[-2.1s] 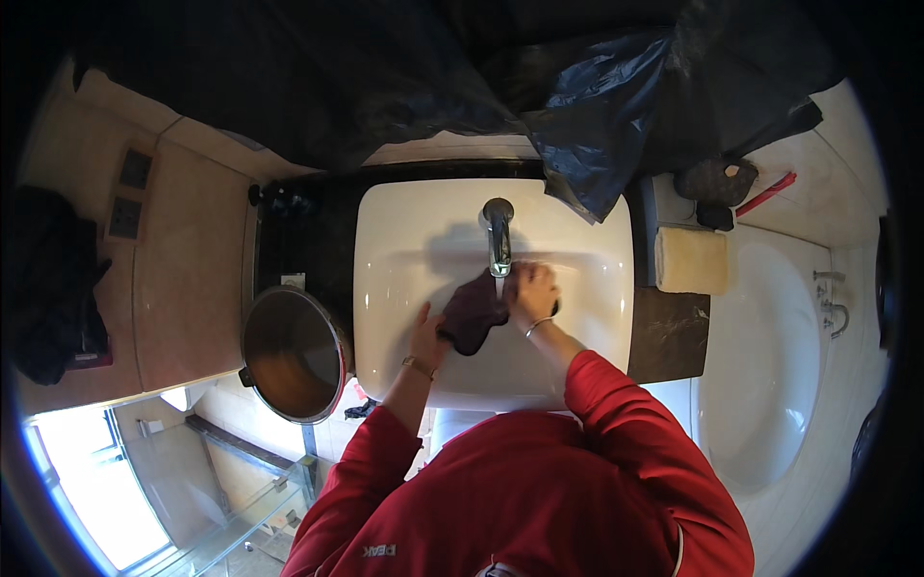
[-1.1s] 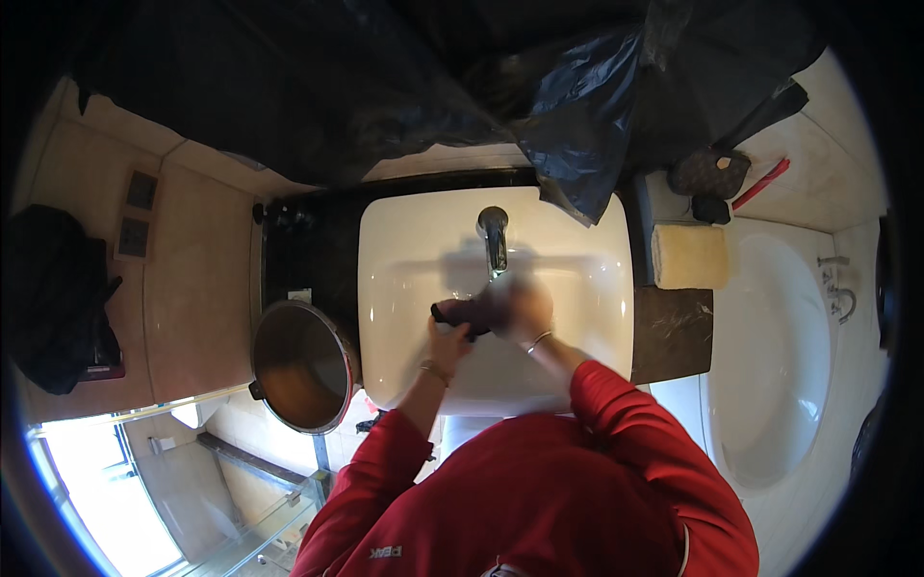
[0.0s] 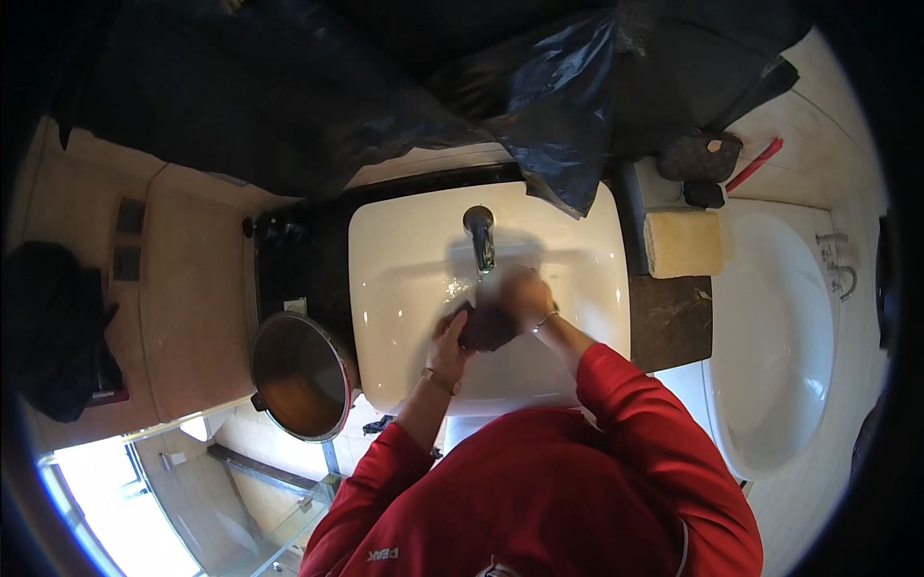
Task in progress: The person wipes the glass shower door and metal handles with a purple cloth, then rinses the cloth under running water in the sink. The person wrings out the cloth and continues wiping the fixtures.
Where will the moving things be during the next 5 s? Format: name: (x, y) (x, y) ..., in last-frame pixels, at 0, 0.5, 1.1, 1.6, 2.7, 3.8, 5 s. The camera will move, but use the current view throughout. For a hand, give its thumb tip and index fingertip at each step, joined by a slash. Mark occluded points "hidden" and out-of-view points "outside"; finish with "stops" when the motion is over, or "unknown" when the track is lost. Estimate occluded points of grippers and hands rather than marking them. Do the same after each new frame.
purple cloth: (489, 323) (479, 317) (485, 304) (495, 310) (464, 333) (475, 319) (467, 338)
left hand: (461, 316)/(461, 312) (453, 346)/(439, 317) (424, 318)/(421, 308) (456, 359)/(447, 336) (442, 314)/(459, 316) (438, 316)/(450, 313) (458, 316)/(467, 316)
right hand: (501, 293)/(507, 286) (513, 315)/(513, 311) (536, 299)/(536, 286) (543, 332)/(546, 313) (438, 362)/(441, 354) (428, 354)/(441, 352) (461, 330)/(464, 319)

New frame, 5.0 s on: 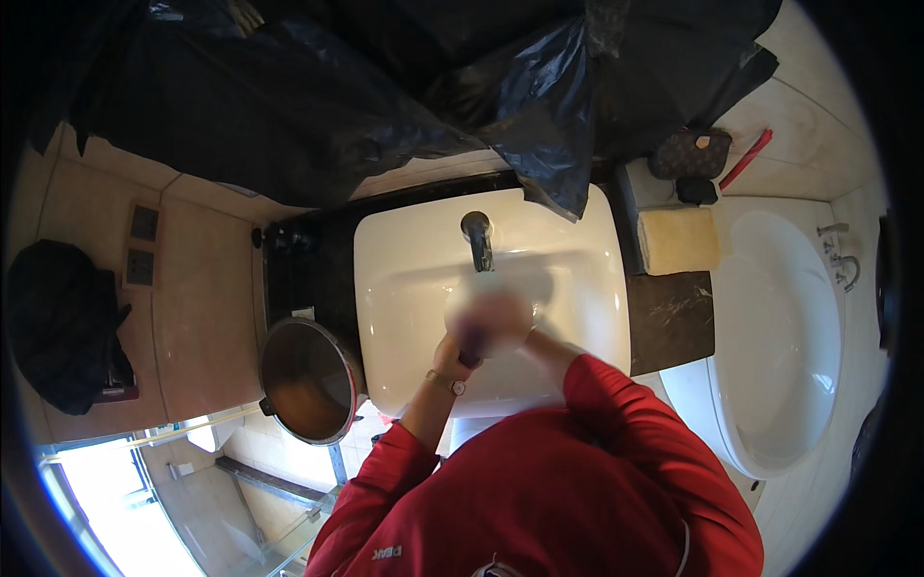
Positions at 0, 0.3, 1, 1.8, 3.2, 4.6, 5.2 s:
purple cloth: (472, 340) (494, 335) (491, 316) (486, 332) (490, 328) (489, 329) (472, 326)
left hand: (463, 319)/(472, 319) (475, 319)/(476, 307) (454, 321)/(449, 315) (463, 325)/(466, 316) (454, 333)/(439, 318) (460, 328)/(456, 321) (438, 322)/(456, 317)
right hand: (466, 332)/(469, 322) (477, 329)/(471, 313) (520, 295)/(526, 286) (498, 294)/(503, 292) (505, 295)/(510, 294) (489, 313)/(498, 304) (431, 353)/(437, 350)

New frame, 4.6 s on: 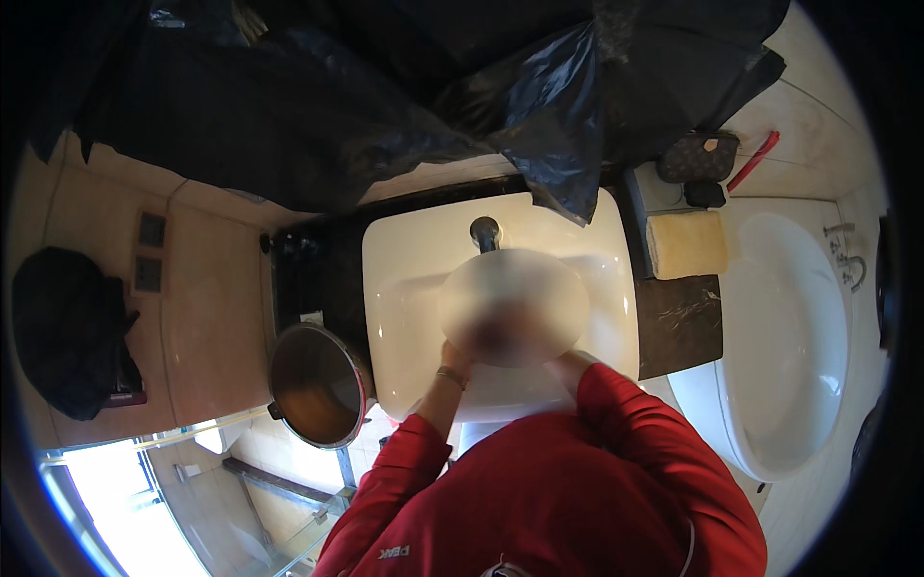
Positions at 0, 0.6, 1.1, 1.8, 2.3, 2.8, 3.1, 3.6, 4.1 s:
purple cloth: (500, 333) (483, 330) (491, 325) (477, 343) (488, 331) (480, 339) (501, 331) (507, 359) (505, 319)
left hand: (471, 331)/(467, 324) (449, 325)/(467, 320) (456, 322)/(455, 319) (468, 322)/(483, 321) (478, 324)/(471, 310) (476, 330)/(483, 319) (484, 334)/(479, 321) (477, 350)/(488, 309) (459, 331)/(440, 310)
right hand: (500, 317)/(510, 308) (442, 356)/(448, 353) (522, 297)/(524, 281) (464, 334)/(469, 333) (507, 320)/(506, 311) (467, 344)/(469, 338) (518, 317)/(517, 300) (510, 364)/(505, 341) (539, 307)/(547, 294)

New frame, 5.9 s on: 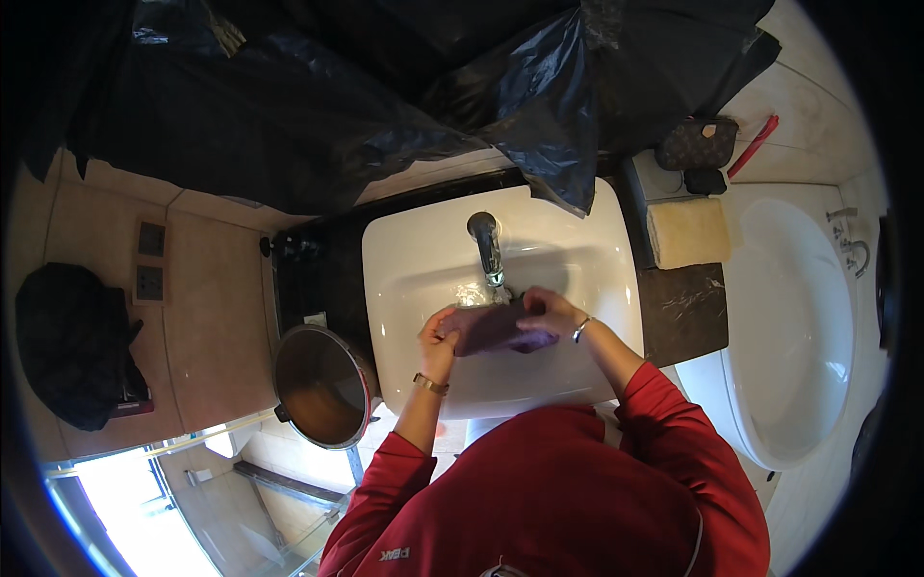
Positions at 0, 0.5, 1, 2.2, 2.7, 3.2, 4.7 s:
purple cloth: (492, 327) (502, 324) (468, 325) (474, 325) (497, 309) (470, 339) (492, 338)
left hand: (459, 330)/(451, 306) (483, 340)/(474, 320) (440, 317)/(457, 314) (458, 323)/(473, 319) (439, 327)/(433, 328) (460, 317)/(459, 322) (480, 346)/(471, 305)
right hand: (520, 325)/(525, 311) (520, 309)/(515, 298) (451, 350)/(456, 353) (444, 347)/(457, 347) (526, 292)/(530, 274) (443, 341)/(456, 336) (491, 343)/(494, 332)

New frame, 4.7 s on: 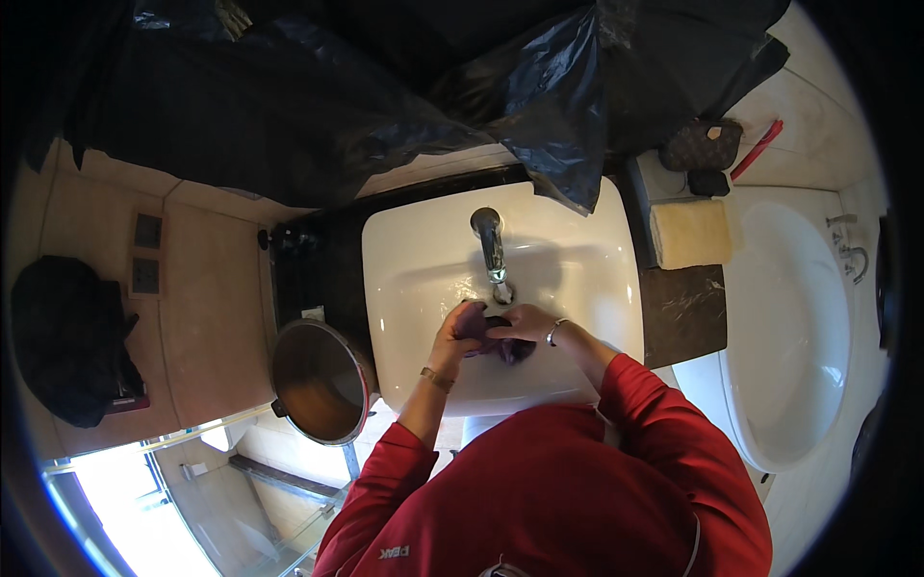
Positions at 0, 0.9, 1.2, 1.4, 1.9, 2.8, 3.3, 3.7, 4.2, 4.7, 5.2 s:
purple cloth: (492, 335) (489, 308) (467, 332) (482, 333) (495, 338) (492, 312) (468, 315) (486, 351) (473, 315) (479, 329) (476, 330)
left hand: (480, 342)/(471, 302) (457, 320)/(450, 313) (453, 317)/(467, 310) (470, 320)/(480, 307) (480, 333)/(470, 303) (482, 330)/(470, 318) (446, 305)/(471, 305) (477, 315)/(483, 313) (454, 304)/(466, 309) (470, 320)/(473, 313) (458, 305)/(475, 305)
right hand: (492, 340)/(495, 328) (512, 311)/(510, 290) (446, 364)/(452, 359) (459, 341)/(464, 338) (506, 334)/(507, 336) (511, 303)/(521, 294) (454, 341)/(460, 340) (461, 314)/(474, 318) (483, 320)/(478, 312) (484, 303)/(491, 307) (458, 331)/(461, 326)

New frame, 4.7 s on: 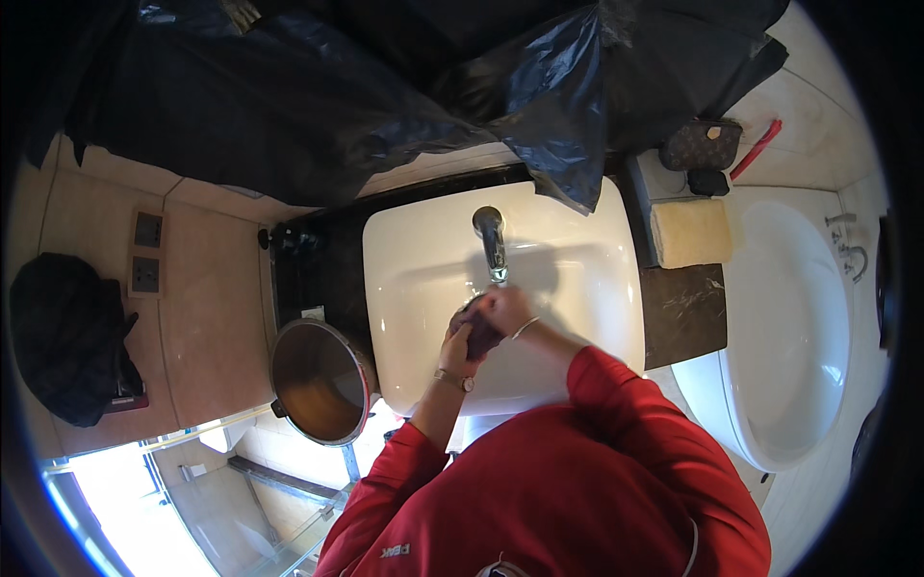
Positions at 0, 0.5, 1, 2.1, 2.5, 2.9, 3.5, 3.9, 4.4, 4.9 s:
purple cloth: (479, 329) (476, 330) (498, 307) (491, 312) (477, 336) (498, 316) (500, 321) (475, 332) (503, 306) (504, 312)
left hand: (470, 320)/(473, 313) (459, 305)/(475, 305) (461, 313)/(466, 309) (453, 322)/(451, 315) (457, 316)/(471, 315) (453, 321)/(435, 301) (455, 328)/(442, 317) (454, 310)/(468, 308) (463, 310)/(454, 298) (494, 338)/(489, 318)
right hand: (484, 303)/(492, 307) (458, 331)/(462, 326) (529, 284)/(537, 269) (529, 288)/(537, 266) (471, 340)/(470, 325) (545, 328)/(546, 318) (517, 283)/(522, 270) (443, 345)/(455, 338) (543, 288)/(551, 285) (525, 322)/(525, 311)

